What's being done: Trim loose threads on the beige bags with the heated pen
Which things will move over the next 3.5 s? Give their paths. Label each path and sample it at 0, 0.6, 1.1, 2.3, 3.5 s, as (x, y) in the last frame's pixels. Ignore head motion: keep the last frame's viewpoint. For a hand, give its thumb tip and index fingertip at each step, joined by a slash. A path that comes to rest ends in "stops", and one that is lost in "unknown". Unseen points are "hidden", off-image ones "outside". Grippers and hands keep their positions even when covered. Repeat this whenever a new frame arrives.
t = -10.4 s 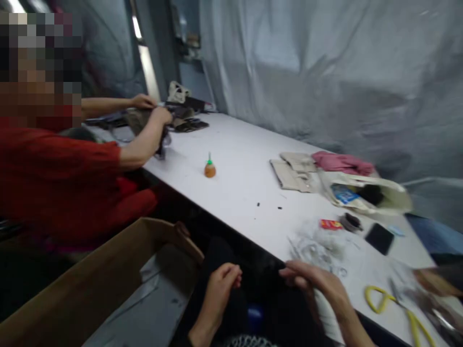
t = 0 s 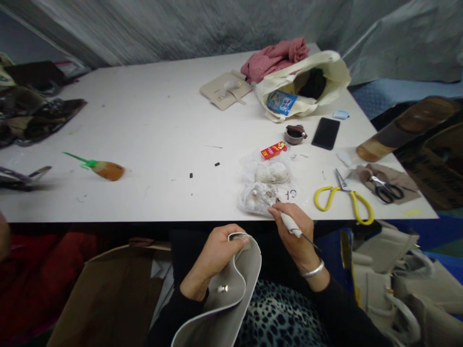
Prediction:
beige leather bag: (226, 294) (224, 313) (227, 316) (217, 305) (211, 323)
white heated pen: (291, 225) (297, 225) (293, 228) (313, 222) (282, 227)
left hand: (248, 240)/(246, 243) (252, 247)/(250, 248) (253, 251)/(251, 251) (239, 241)/(235, 242) (235, 250)/(231, 250)
right hand: (271, 211)/(271, 212) (272, 222)/(267, 230) (269, 229)/(266, 238) (290, 208)/(286, 210) (259, 227)/(255, 236)

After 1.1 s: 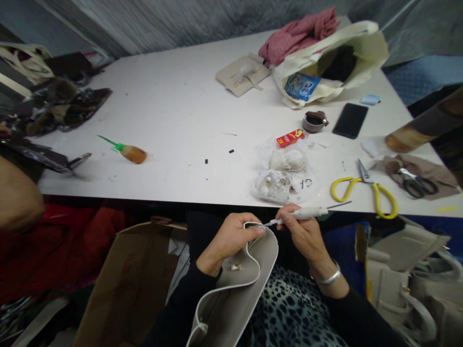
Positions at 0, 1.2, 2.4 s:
beige leather bag: (239, 284) (230, 274) (225, 287)
white heated pen: (307, 213) (328, 208) (296, 210)
left hand: (265, 232)/(263, 233) (252, 222)/(248, 223) (247, 229)/(244, 230)
right hand: (282, 212)/(278, 221) (305, 194)/(300, 196) (273, 208)/(268, 217)

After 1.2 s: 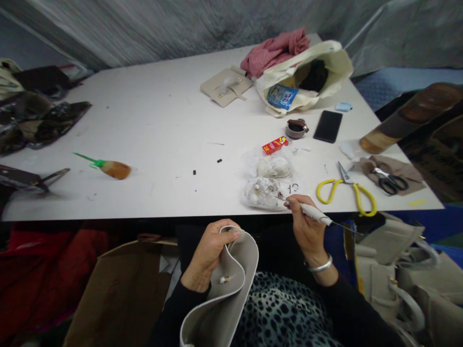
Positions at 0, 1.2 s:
beige leather bag: (223, 291) (218, 307)
white heated pen: (314, 213) (283, 218)
right hand: (291, 200)/(287, 202) (261, 218)/(258, 227)

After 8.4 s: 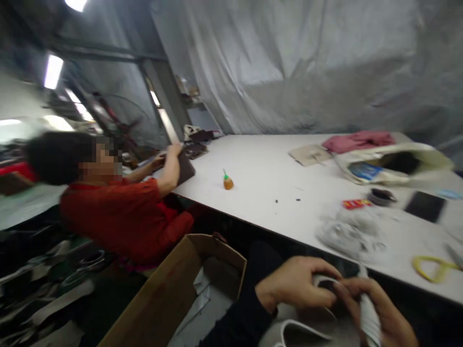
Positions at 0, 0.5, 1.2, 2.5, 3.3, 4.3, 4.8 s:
beige leather bag: (315, 326) (305, 329) (301, 303) hidden (299, 324) (289, 310) (294, 272)
white heated pen: (370, 316) (364, 300) (341, 280) (374, 295) (323, 267) (328, 274) (334, 263)
left hand: (338, 304)/(343, 282) (339, 289)/(344, 275) (269, 332)/(282, 322) unknown
right hand: (336, 288)/(343, 296) (350, 283)/(352, 286) (323, 267)/(331, 270) (345, 270)/(351, 276) (304, 258)/(313, 256) (312, 261)/(314, 261) (319, 248)/(314, 243)

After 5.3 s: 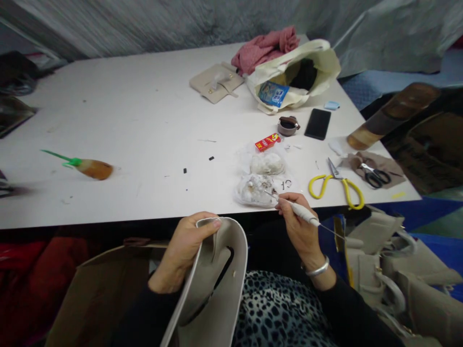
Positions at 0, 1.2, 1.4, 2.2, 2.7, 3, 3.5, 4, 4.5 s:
beige leather bag: (211, 287) (228, 290) (227, 293) (228, 298) (227, 294) (224, 289) (221, 287) (222, 292) (222, 298)
white heated pen: (302, 212) (288, 214) (303, 211) (280, 213) (293, 230) (304, 212) (283, 218) (286, 214) (277, 215)
left hand: (225, 221)/(218, 224) (247, 230)/(243, 232) (248, 232)/(245, 233) (252, 238)/(249, 240) (248, 236)/(244, 239) (241, 229)/(236, 231) (235, 225)/(229, 226) (238, 230)/(233, 231) (239, 234)/(234, 235)
right hand: (281, 200)/(279, 198) (269, 204)/(270, 201) (276, 206)/(273, 207) (260, 216)/(259, 227) (269, 223)/(264, 228) (283, 201)/(278, 199) (267, 204)/(265, 202) (263, 213)/(258, 220) (254, 218)/(251, 225)

